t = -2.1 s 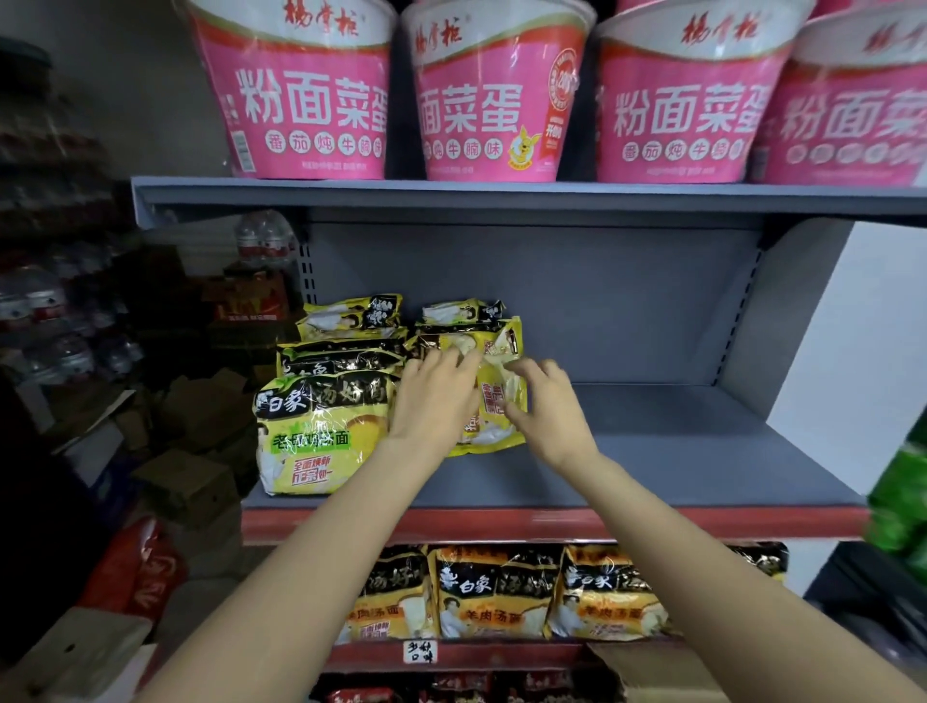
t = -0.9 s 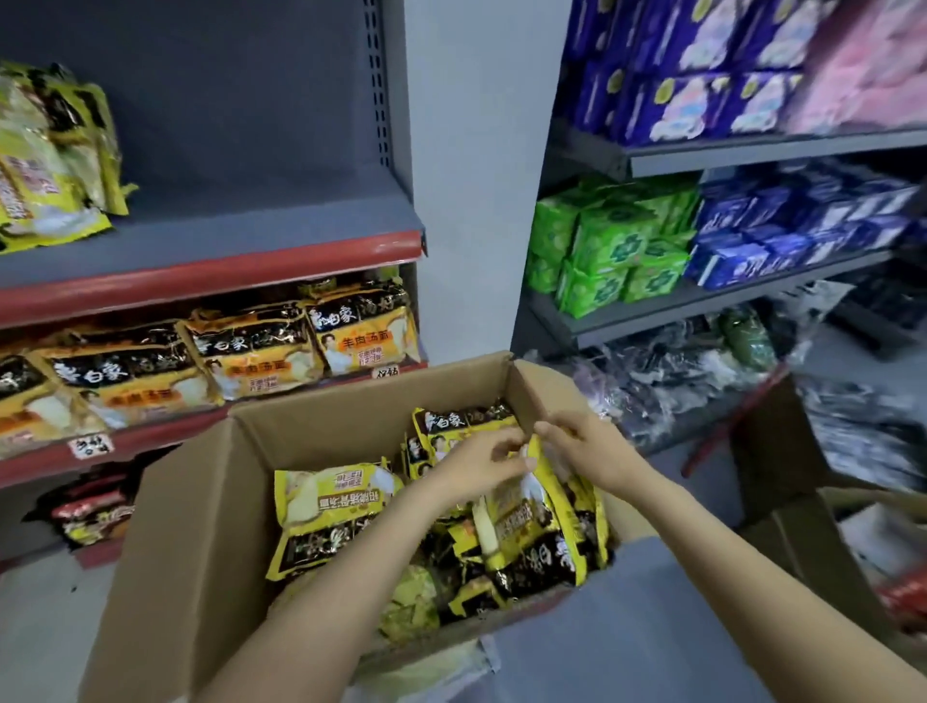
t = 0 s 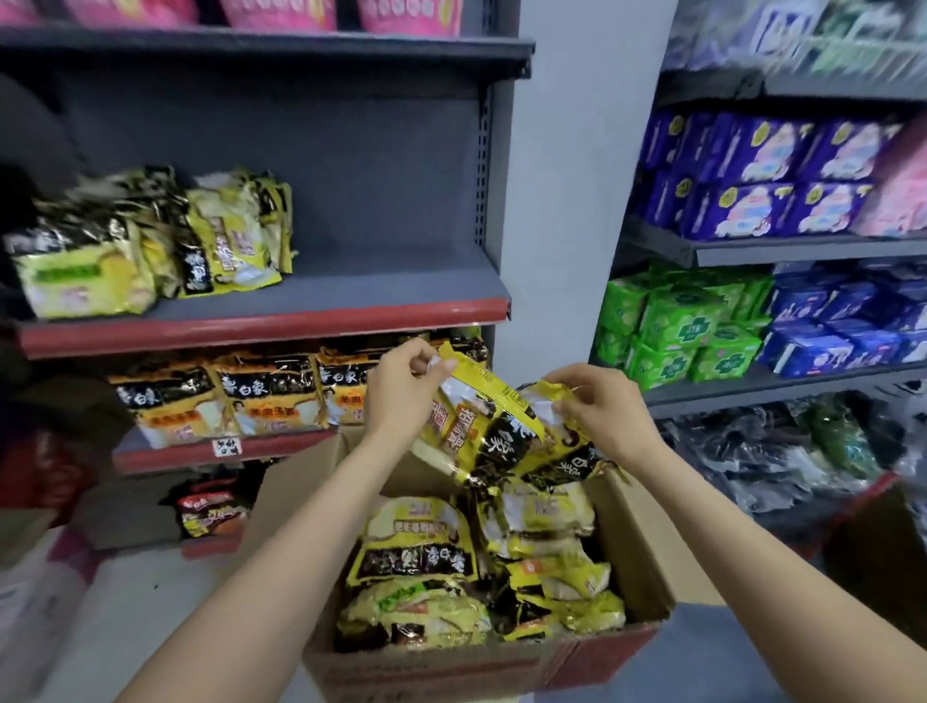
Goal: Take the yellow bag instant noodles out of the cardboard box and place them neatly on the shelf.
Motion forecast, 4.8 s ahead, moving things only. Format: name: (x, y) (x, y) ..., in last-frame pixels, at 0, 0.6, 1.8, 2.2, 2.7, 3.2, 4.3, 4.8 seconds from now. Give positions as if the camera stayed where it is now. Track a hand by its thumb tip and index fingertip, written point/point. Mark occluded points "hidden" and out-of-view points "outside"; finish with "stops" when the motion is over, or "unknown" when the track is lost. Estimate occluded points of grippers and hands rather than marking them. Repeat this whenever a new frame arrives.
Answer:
yellow instant noodle bag: (478, 423) (234, 248) (197, 246) (150, 214) hidden hidden hidden hidden
yellow instant noodle bag: (559, 441) (355, 254) (245, 243) (226, 249) (213, 259) (211, 266) (207, 260) (207, 260)
left hand: (454, 356)/(441, 372) (155, 184)/(160, 199) (181, 240)/(173, 196) (187, 231)/(160, 177) (165, 242)/(133, 188) (168, 245)/(164, 192) (390, 381)/(394, 375) (480, 480)/(466, 478)
right hand: (559, 406)/(541, 388) (360, 201)/(342, 185) (232, 180)/(214, 168) (200, 190)/(183, 174) (218, 239)/(222, 194) (206, 242)/(210, 196) (438, 415)/(427, 407) (510, 494)/(517, 455)

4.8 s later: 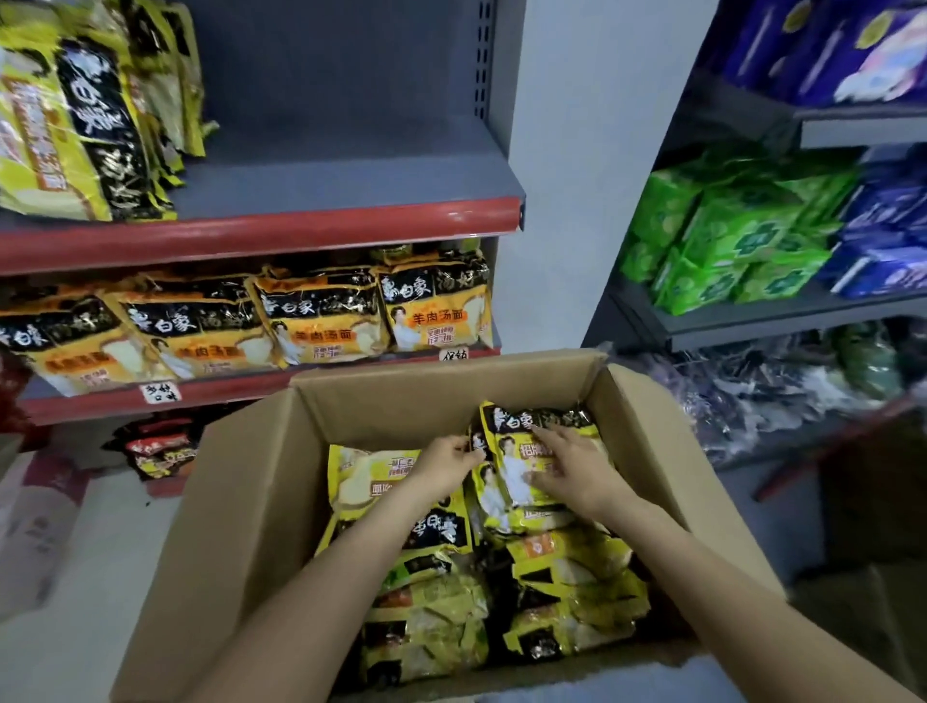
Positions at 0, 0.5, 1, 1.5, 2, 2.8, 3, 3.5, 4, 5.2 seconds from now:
yellow instant noodle bag: (492, 478) (497, 484) (500, 469) (402, 341) outside (285, 39) (290, 50) (261, 20) (259, 15) outside
yellow instant noodle bag: (539, 457) (544, 462) (560, 464) (506, 333) (347, 6) (336, 37) (332, 46) (337, 53) (337, 60) (283, 60)
left hand: (484, 450)/(466, 441) (492, 450)/(487, 447) (493, 426)/(486, 430) (396, 272)/(391, 276) outside (242, 8)/(249, 12) (266, 43)/(260, 21) (284, 25)/outside (314, 75)/outside (273, 70)/(280, 74)
right hand: (522, 470)/(532, 417) (522, 465)/(534, 393) (534, 428)/(533, 409) (503, 272)/(518, 267) outside outside (348, 16)/outside (329, 106)/(313, 3) (345, 81)/outside (333, 112)/(315, 105)

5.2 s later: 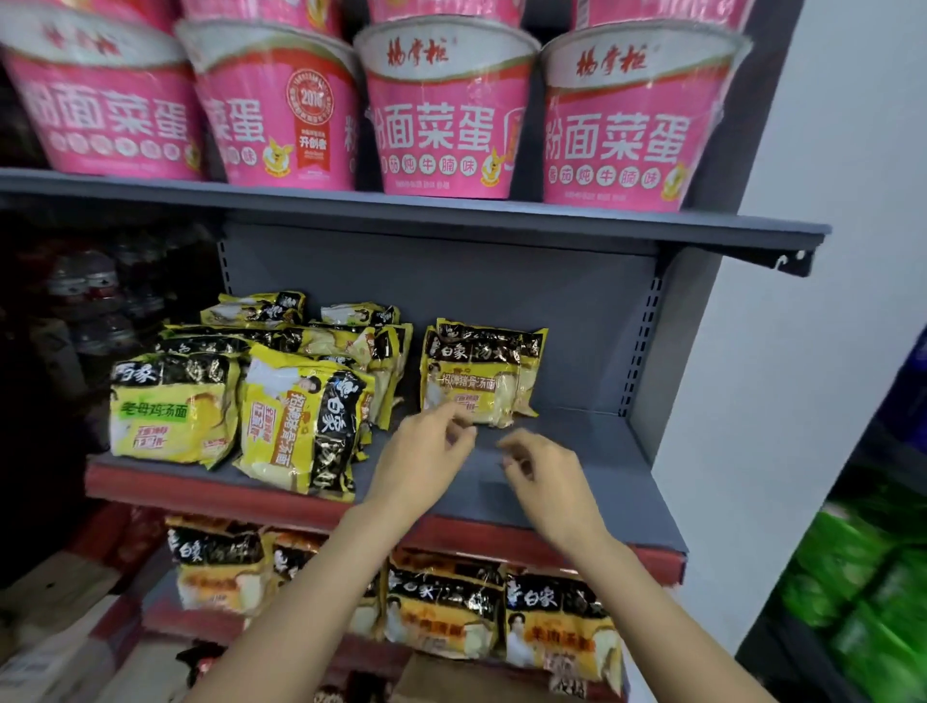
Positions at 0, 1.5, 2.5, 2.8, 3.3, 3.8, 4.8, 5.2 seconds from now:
yellow instant noodle bag: hidden outside outside outside (481, 455) (484, 366) (459, 350) (459, 350)
yellow instant noodle bag: hidden outside outside outside (601, 503) (549, 402) (502, 419) (490, 418)
left hand: (472, 423)/(475, 422) outside outside (432, 622)/(413, 626) (443, 391)/(434, 407) (448, 362)/(452, 365) (447, 378)/(442, 375) (474, 431)/(434, 373)
right hand: (509, 455)/(494, 442) outside outside (637, 686)/outside (619, 433)/(628, 446) (561, 354)/(566, 355) (535, 358)/(546, 369) (490, 438)/(524, 369)

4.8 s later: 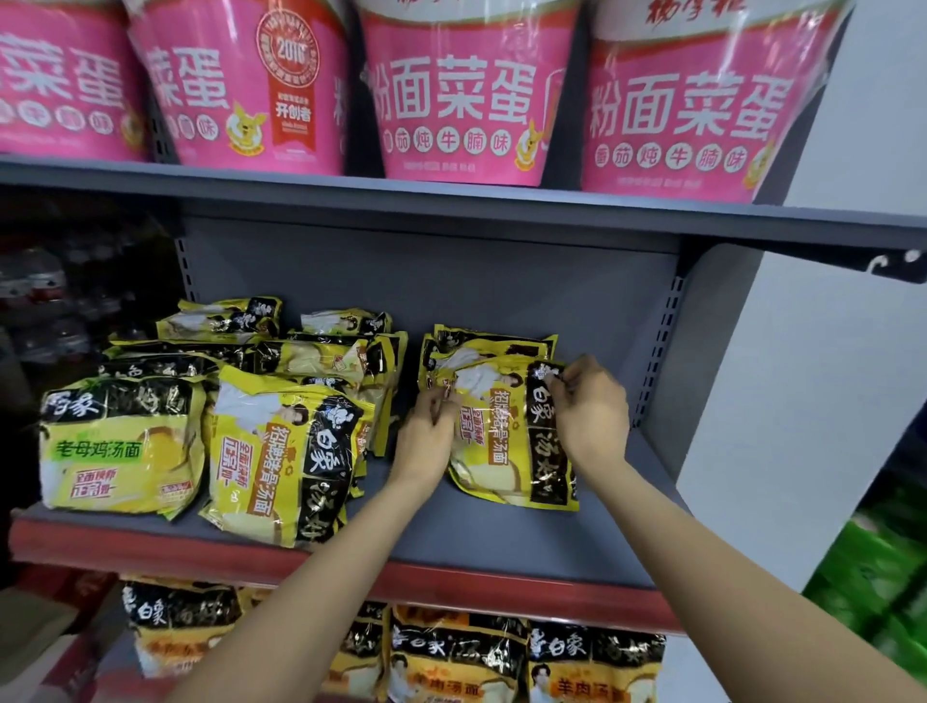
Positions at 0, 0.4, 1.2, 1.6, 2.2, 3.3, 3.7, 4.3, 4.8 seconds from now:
yellow instant noodle bag: (510, 432) (495, 429) (484, 409) (484, 409) (484, 409) (484, 409) (484, 409) (484, 409) hidden
yellow instant noodle bag: outside outside outside outside outside outside (465, 680) (419, 412) (424, 419)
yellow instant noodle bag: outside outside outside outside outside outside outside (538, 451) (506, 434)
left hand: (455, 393)/(446, 387) (486, 452)/(437, 385) (482, 570)/(478, 553) outside outside outside outside/(403, 667) (411, 385)/(378, 353) (417, 370)/(381, 345)
right hand: (556, 369)/(568, 380) (505, 460)/(540, 380) (546, 578)/(531, 552) outside outside outside outside (570, 432)/(596, 401) (534, 460)/(556, 399)

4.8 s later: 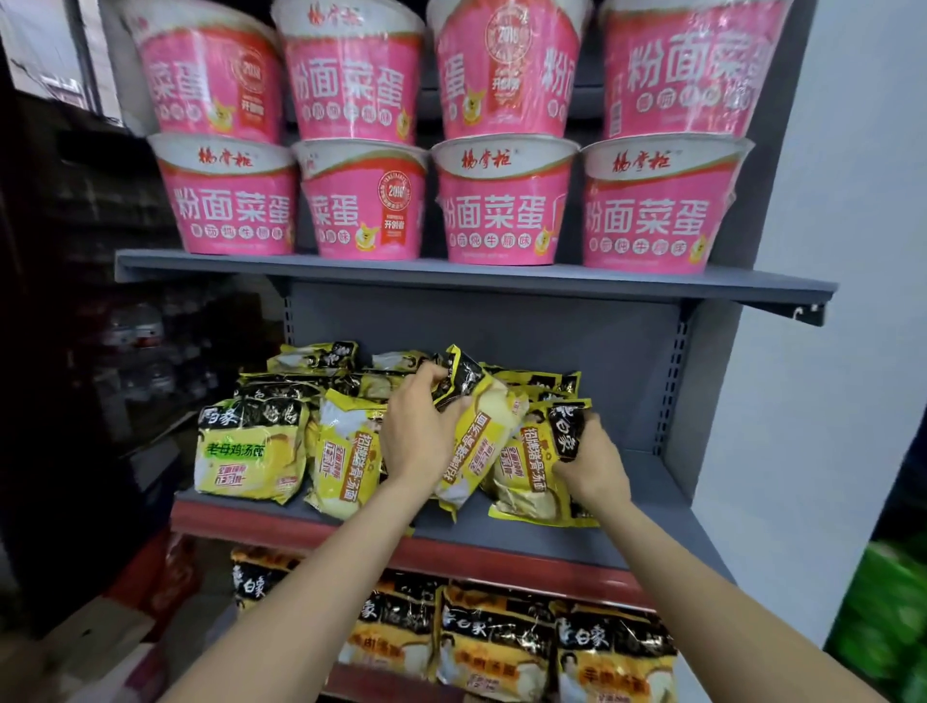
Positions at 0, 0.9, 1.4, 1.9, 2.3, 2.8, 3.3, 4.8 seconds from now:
yellow instant noodle bag: (471, 432) (511, 463) (507, 481) (495, 479) stops
yellow instant noodle bag: (540, 461) (546, 414) stops
left hand: (469, 389)/(443, 371) (493, 438)/(453, 401) (501, 469)/(485, 404) (502, 473)/(498, 443) outside outside outside (590, 697)/(600, 697)
right hand: (558, 466)/(575, 419) (531, 480)/(565, 418) (520, 499)/(552, 417) (550, 487)/(548, 461) outside outside outside outside

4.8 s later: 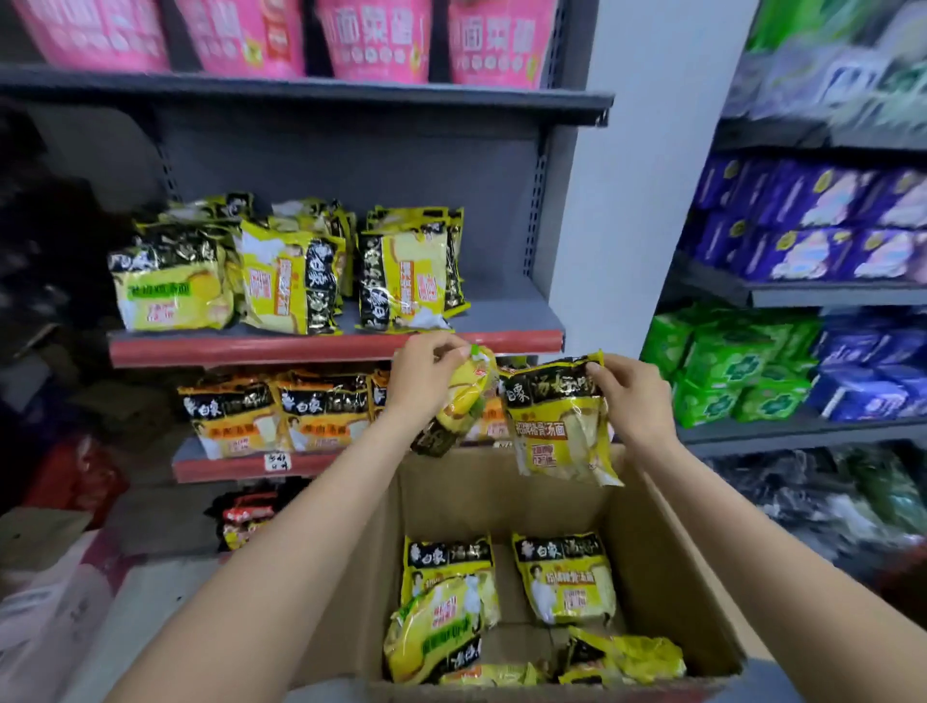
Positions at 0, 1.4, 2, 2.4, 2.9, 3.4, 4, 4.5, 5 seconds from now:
yellow noodle bag with green label: (456, 399) (474, 251) (487, 252) (509, 261) (504, 263) (500, 259) stops
yellow instant noodle bag: (558, 417) (514, 237) (524, 213) (525, 193) (525, 193) (525, 193) (525, 193) hidden hidden
left hand: (466, 345)/(473, 348) (474, 190)/(481, 190) (484, 193)/(490, 191) (493, 203)/(498, 191) (494, 240)/(499, 210) (489, 236)/(497, 207) (518, 229)/(516, 219) (533, 375)/(535, 380) (486, 570)/(469, 539)
right hand: (592, 361)/(601, 392) (520, 243)/(522, 215) (521, 224)/(523, 197) (529, 233)/(547, 208) (525, 241)/(538, 214) (535, 245)/(536, 221) (541, 229)/(536, 220) (560, 399)/(552, 400) (552, 576)/(549, 562)

